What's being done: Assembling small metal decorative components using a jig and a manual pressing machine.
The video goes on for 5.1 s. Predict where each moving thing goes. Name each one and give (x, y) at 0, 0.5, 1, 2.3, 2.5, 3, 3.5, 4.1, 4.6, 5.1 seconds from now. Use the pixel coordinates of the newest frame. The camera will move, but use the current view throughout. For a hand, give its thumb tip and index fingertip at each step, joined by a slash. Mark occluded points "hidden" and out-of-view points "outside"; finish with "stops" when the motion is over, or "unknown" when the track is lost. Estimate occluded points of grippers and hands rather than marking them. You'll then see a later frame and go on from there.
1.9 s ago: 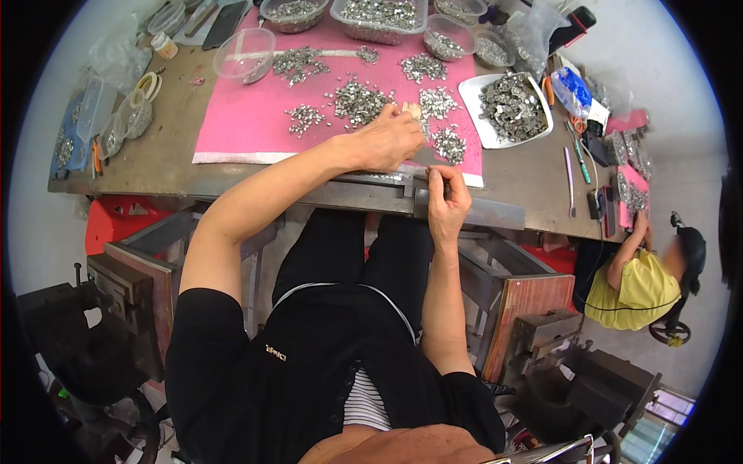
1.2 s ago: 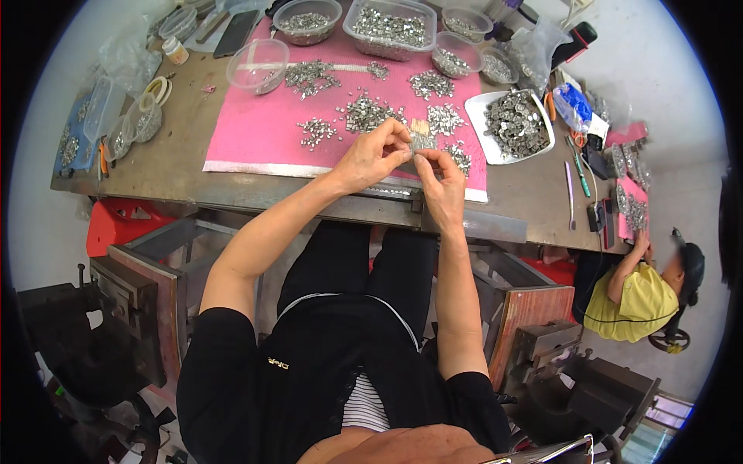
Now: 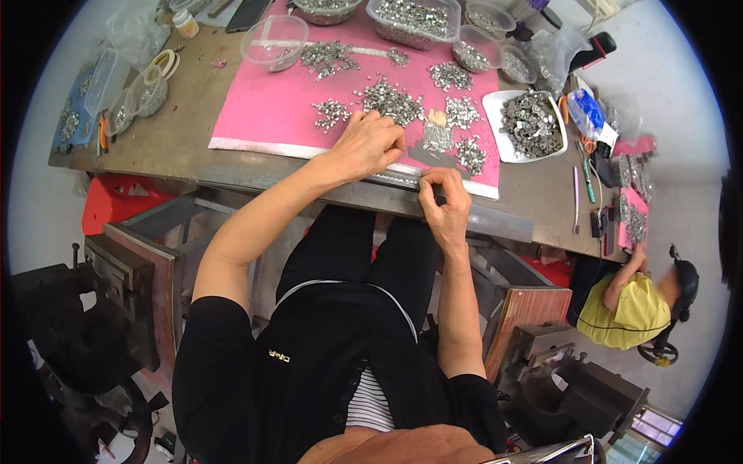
left hand: (397, 153)/(396, 148) (395, 151)/(392, 147) (392, 152)/(392, 144) (403, 178)/(403, 172) (404, 178)/(402, 172) (410, 185)/(407, 178) (404, 187)/(407, 175) (401, 186)/(402, 174) (390, 171)/(394, 155) (338, 77)/(336, 67)
right hand: (424, 183)/(428, 181) (420, 187)/(423, 183) (435, 154)/(436, 149) (443, 174)/(441, 170) (441, 176)/(439, 173) (434, 178)/(433, 176) (424, 179)/(423, 178) (417, 179)/(420, 178) (418, 183)/(417, 177) (360, 72)/(360, 64)

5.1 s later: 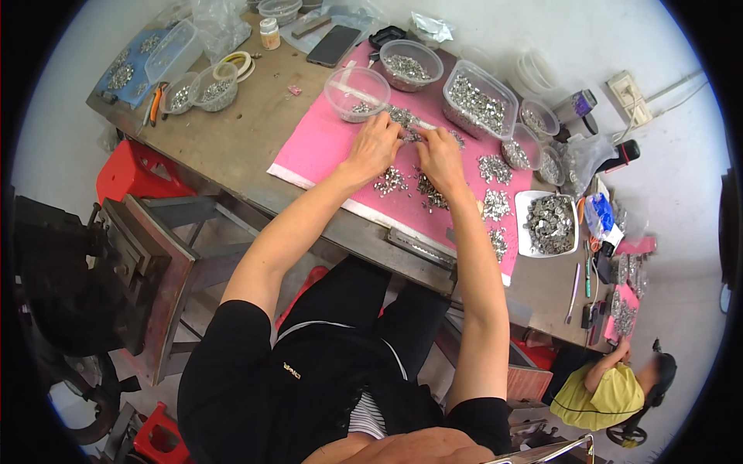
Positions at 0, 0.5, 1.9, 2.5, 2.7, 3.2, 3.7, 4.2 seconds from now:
left hand: (399, 143)/(400, 132) (400, 137)/(401, 133) (405, 213)/(405, 210) (407, 210)/(409, 205) (406, 212)/(408, 208) (413, 241)/(413, 237) stops
right hand: (419, 145)/(421, 136) (426, 154)/(428, 150) (447, 230)/(451, 227) (436, 243)/(441, 241) (425, 248)/(430, 246) (426, 248)/(429, 246) outside outside

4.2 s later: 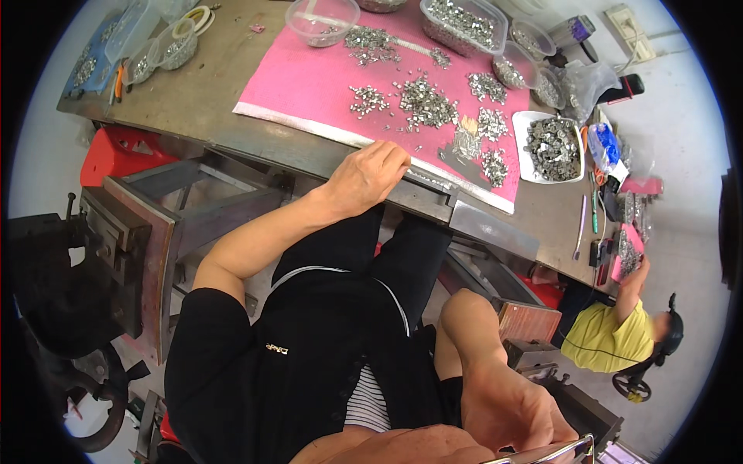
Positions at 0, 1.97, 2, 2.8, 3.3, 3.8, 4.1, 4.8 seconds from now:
left hand: (400, 168)/(399, 163) (408, 173)/(409, 167) (408, 174)/(409, 167) (402, 129)/(398, 124) (409, 168)/(408, 162) (413, 171)/(411, 166) stops
right hand: outside (519, 455)/outside (512, 447)/(510, 452) (437, 155)/(446, 156) (430, 172)/(434, 170) (425, 176)/(429, 171) (424, 151)/(427, 145) (425, 148)/(430, 145)

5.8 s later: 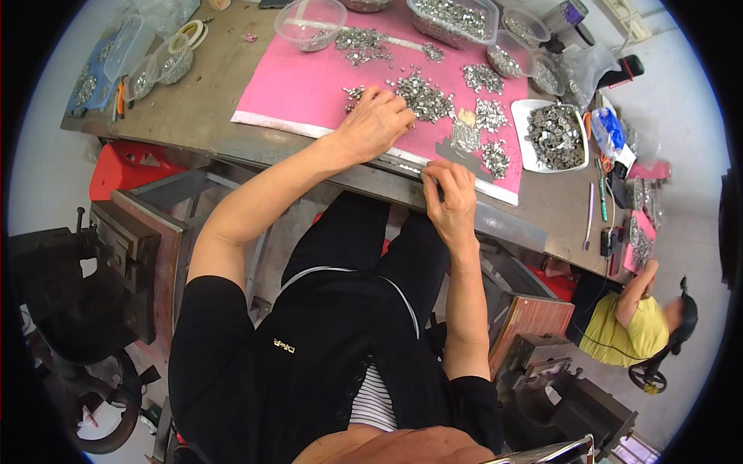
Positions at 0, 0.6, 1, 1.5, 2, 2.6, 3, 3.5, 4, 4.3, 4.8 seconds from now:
long dark steel jig: (399, 166) (399, 166) (399, 166) (411, 168) (433, 186) (539, 358) (534, 357) (537, 366) (539, 372) (541, 366) (541, 365)
left hand: (404, 129)/(405, 125) (423, 171)/(423, 166) (423, 175)/(424, 170) (396, 177)/(402, 145) (398, 169)/(408, 151) (553, 339)/(560, 340) (549, 353)/(556, 349) (506, 376)/(544, 355) (510, 379)/(545, 364) (511, 377)/(546, 360) (532, 347)/(549, 335)
right hand: (428, 176)/(431, 171) (467, 175)/(468, 161) (456, 176)/(462, 161) (443, 179)/(449, 170) (453, 230)/(473, 206) (511, 364)/(518, 379) (511, 425)/(519, 436) outside outside outside outside

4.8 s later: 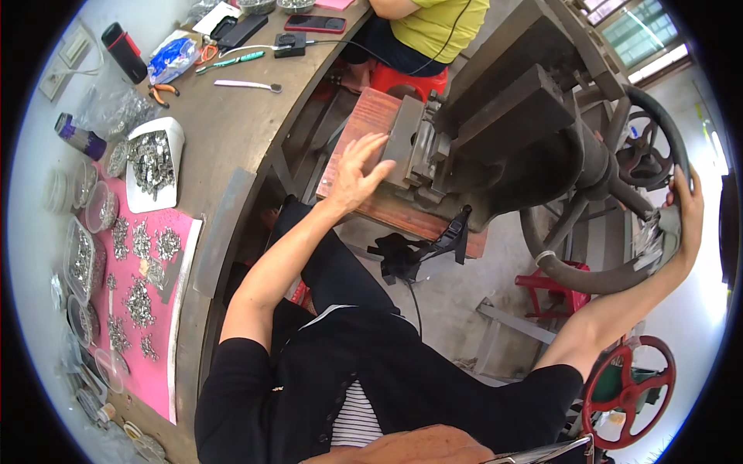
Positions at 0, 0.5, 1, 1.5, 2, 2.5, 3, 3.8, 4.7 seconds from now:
long dark steel jig: (425, 151) (422, 144) (430, 149) (413, 155) (219, 271) (190, 300) (193, 298) (182, 314) (185, 310)
large dark press handwheel: (608, 186) (604, 176) (606, 179) (588, 180) (588, 180) (588, 180) (588, 180) hidden hidden
left hand: (392, 168)/(384, 138) (404, 116)/(412, 93) (423, 140)/(438, 108) (414, 170)/(414, 151) (227, 279)/(210, 274) (191, 312)/(182, 307) (199, 318)/(181, 313) (187, 330)/(174, 329) (188, 317)/(174, 314)
right hand: (676, 176)/(675, 175) (668, 192)/(692, 187) (677, 153)/(690, 135) (623, 195)/(632, 181) (253, 229)/(226, 226) (212, 276)/(189, 267) (210, 276)/(189, 261) (194, 272)/(180, 264) (173, 212)/(168, 210)

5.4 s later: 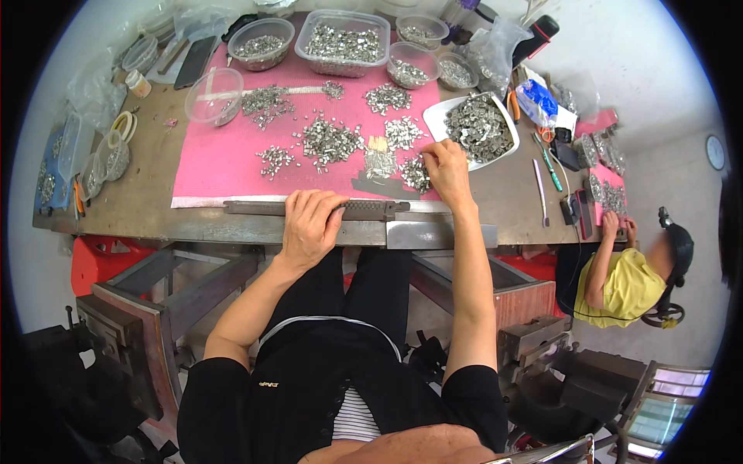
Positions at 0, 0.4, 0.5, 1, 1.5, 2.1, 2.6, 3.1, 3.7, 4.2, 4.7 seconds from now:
left hand: (340, 210)/(343, 197) (407, 147)/(407, 143) (411, 149)/(409, 145) (413, 150)/(412, 149) (366, 206)/(364, 202) (372, 206)/(375, 199) (378, 210)/(378, 198) (379, 207)/(378, 201) (403, 154)/(406, 156) (364, 177)/(364, 173) (337, 183)/(337, 179)
right hand: (425, 155)/(426, 153) (431, 156)/(433, 153) (439, 169)/(440, 167) (432, 195)/(435, 191) (392, 209)/(395, 204) (404, 206)/(405, 200) (437, 172)/(438, 167) (424, 155)/(423, 153) (438, 188)/(442, 186) (439, 196)/(439, 191) (381, 208)/(384, 203)

